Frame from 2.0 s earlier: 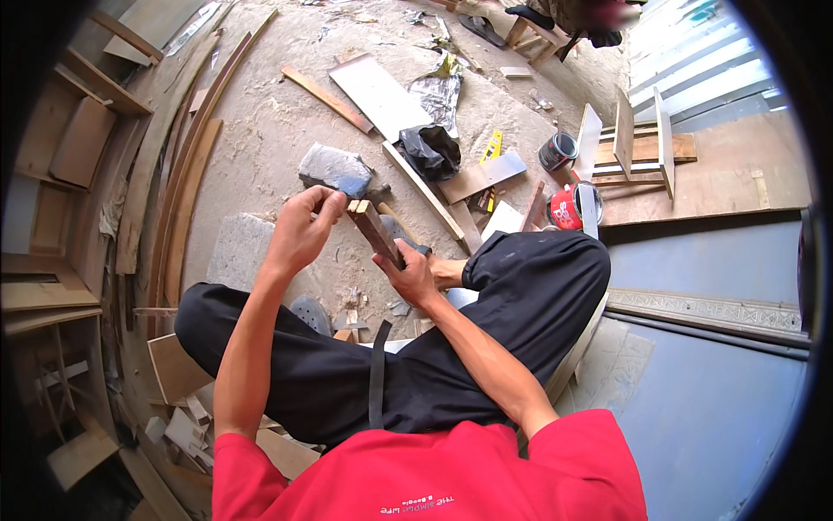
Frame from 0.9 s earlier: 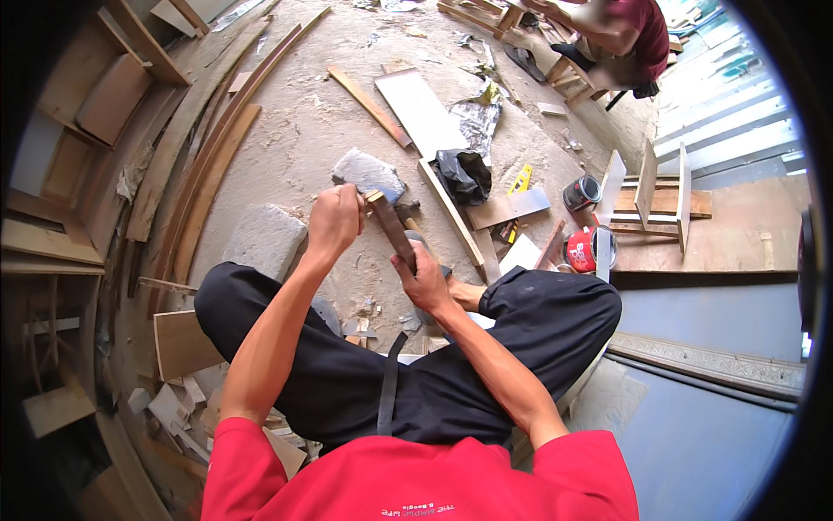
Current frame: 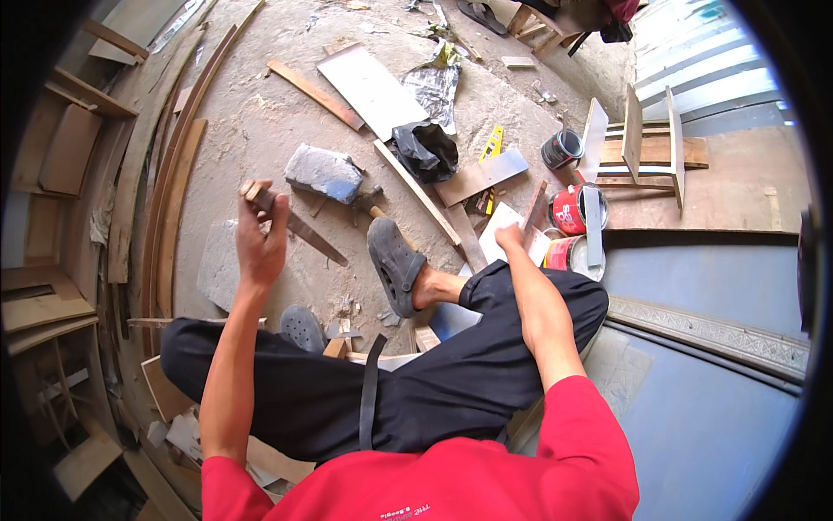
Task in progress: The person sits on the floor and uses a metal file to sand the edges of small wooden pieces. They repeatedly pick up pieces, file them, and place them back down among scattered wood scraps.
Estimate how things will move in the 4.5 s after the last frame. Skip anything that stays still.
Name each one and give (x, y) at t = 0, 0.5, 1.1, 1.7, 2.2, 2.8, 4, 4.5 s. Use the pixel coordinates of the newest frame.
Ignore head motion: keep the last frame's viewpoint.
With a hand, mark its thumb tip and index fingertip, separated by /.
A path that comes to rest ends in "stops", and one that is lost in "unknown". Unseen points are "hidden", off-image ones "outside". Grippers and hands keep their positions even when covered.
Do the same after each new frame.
dark wooden stick with notched end: (294, 224) (266, 212) (213, 248) (200, 293) (187, 297) (190, 275) (135, 324) (133, 330)
long dark tapered wooden stick: (534, 216) (510, 191) (427, 74) (310, 112) (261, 130) (306, 78) (164, 260) (155, 263)
left hand: (281, 199)/(271, 185) (245, 207)/(232, 192) (179, 212)/(172, 207) (150, 231)/(164, 194) (156, 236)/(173, 199) (144, 221)/(172, 177) (98, 284)/(129, 251) (109, 249)/(129, 271)
right hand: (499, 229)/(515, 223) (504, 215)/(514, 214) (431, 49)/(432, 32) (352, 11)/(312, 16) (294, 21)/(237, 41) (410, 4)/(309, 43) (263, 211)/(270, 176) (260, 211)/(266, 182)

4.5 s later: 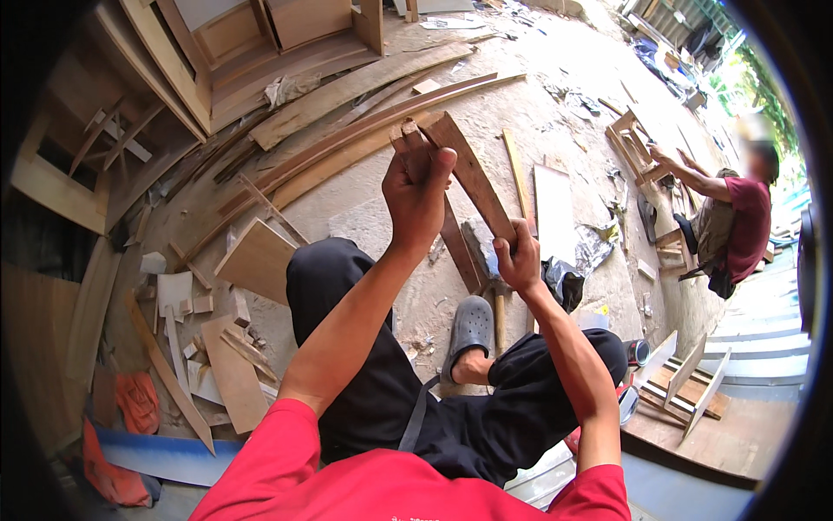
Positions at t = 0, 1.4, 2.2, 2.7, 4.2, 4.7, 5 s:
dark wooden stick with notched end: (446, 219) (114, 441) (200, 425) (196, 445) stops
long dark tapered wooden stick: (492, 208) (198, 271) (270, 211) (272, 199) (354, 276) (339, 275) (339, 275)
plywood panel frame with two wooden legs: (256, 260) (256, 260) (256, 260) (256, 260) (268, 274) (226, 261) (246, 277)
left hand: (449, 150)/(430, 176) (70, 362)/(76, 305) (213, 410)/(213, 412) (216, 394)/(204, 402) (263, 236)/(254, 219) (233, 237)/(225, 222) (246, 243)/(241, 229)
right hand: (492, 239)/(506, 225) (225, 305)/(223, 265) (272, 231)/(284, 205) (267, 222)/(282, 198) (349, 272)/(353, 271) (336, 273)/(339, 275) (335, 273)/(340, 277)

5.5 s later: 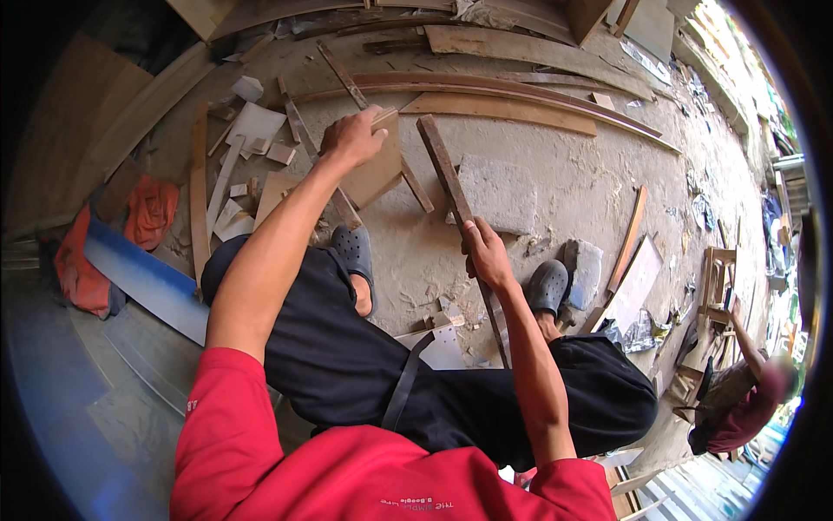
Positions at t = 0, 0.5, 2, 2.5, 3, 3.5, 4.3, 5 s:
long dark tapered wooden stick: (466, 228) (451, 219) (449, 216) (448, 205) (449, 207) (452, 207) (397, 225) (376, 219)
plywood panel frame with two wooden legs: (371, 165) (372, 169) (368, 172) (370, 178) (371, 179) (377, 176) (370, 166) (359, 153)
left hand: (383, 131)/(378, 112) (381, 123)/(391, 115) (395, 130)/(395, 120) (406, 143)/(406, 129) (412, 150)/(412, 135) (417, 155)/(417, 140) (380, 136)/(362, 156) (316, 149)/(341, 153)
right hand: (468, 224)/(464, 233) (459, 226)/(459, 236) (454, 225)/(460, 206) (449, 220)/(461, 204) (447, 222)/(463, 213) (453, 222)/(467, 221) (400, 240)/(413, 233) (376, 230)/(389, 218)

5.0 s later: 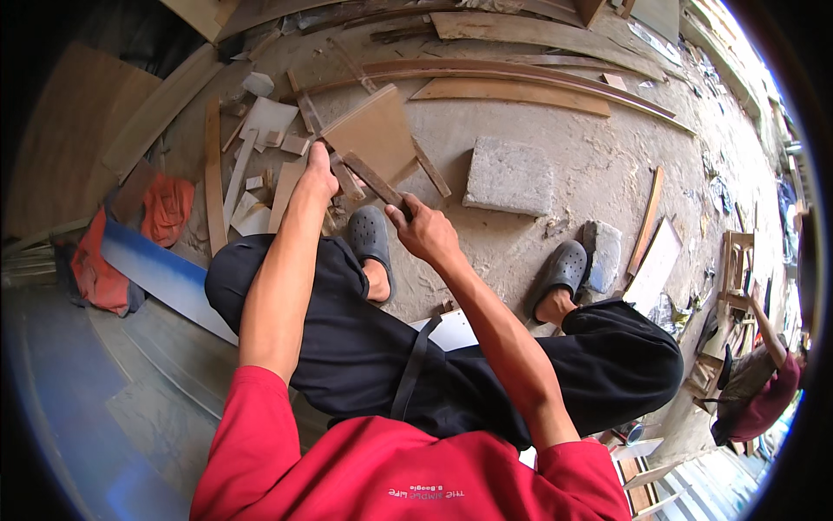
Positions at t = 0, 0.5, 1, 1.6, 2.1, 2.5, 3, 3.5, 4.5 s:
long dark tapered wooden stick: (393, 199) (422, 192) (402, 212) (406, 232) (415, 236) (419, 236) (421, 233) (424, 238) (409, 239)
plywood panel frame with two wooden legs: (374, 137) (368, 131) (363, 137) (364, 156) (367, 154) (375, 154) (376, 152) (379, 155) (363, 160)
left hand: (330, 135)/(356, 138) (329, 145)/(350, 136) (327, 160)/(347, 155) (329, 179)/(350, 180) (334, 180)/(354, 175) (345, 178)/(359, 175) (346, 174)/(360, 173) (351, 177)/(366, 176) (333, 178)/(353, 181)
right hand: (392, 210)/(406, 199) (424, 199)/(429, 189) (403, 216)/(408, 200) (405, 230)/(405, 230) (410, 217)/(409, 234) (414, 219)/(410, 233) (416, 216)/(411, 233) (418, 220)/(412, 237) (405, 223)/(402, 238)

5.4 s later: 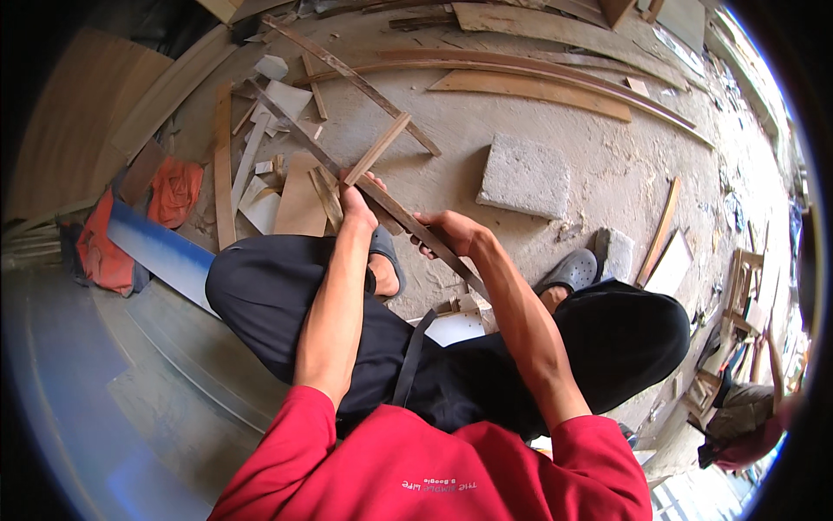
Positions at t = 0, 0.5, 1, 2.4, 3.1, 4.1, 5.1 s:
long dark tapered wooden stick: (420, 232) (409, 217) (411, 211) stops
right hand: (416, 214)/(409, 232) (417, 236)/(416, 208) (418, 230)/(426, 214) stops

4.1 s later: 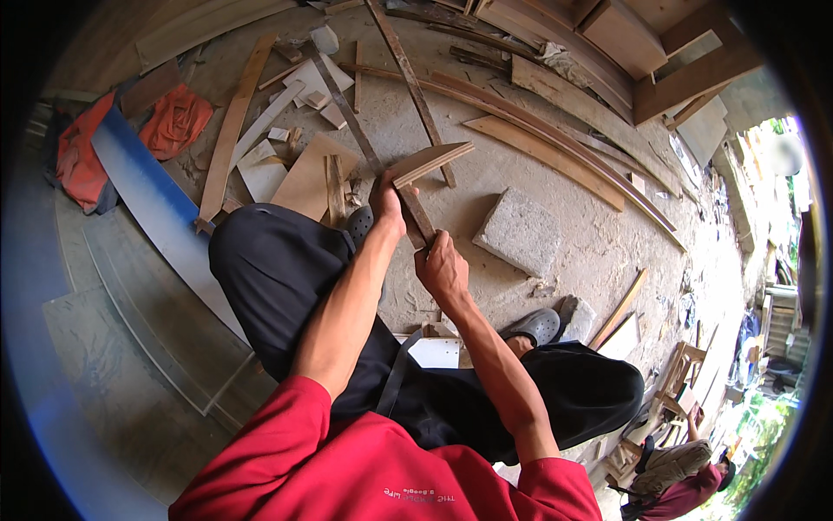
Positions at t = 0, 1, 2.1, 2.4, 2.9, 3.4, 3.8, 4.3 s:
long dark tapered wooden stick: (426, 229) (426, 229) (428, 228) (493, 243) (582, 258) (615, 277) (629, 284) (620, 293)
plywood panel frame with two wooden legs: (428, 163) (428, 163) (433, 162) (435, 151) (420, 134) (410, 123) (403, 111) (404, 108)
left hand: (393, 170)/(404, 173) (393, 170)/(403, 173) (394, 170)/(404, 174) (391, 159)/(400, 165) (374, 129)/(386, 142) (363, 111)/(375, 121) (353, 99)/(363, 109) (349, 89)/(359, 105)
right hand: (425, 251)/(438, 240) (426, 249)/(438, 242) (427, 248)/(440, 242) (484, 227)/(499, 224) (583, 234)/(591, 220) (624, 255)/(631, 243) (649, 263)/(651, 257) (650, 280)/(657, 271)

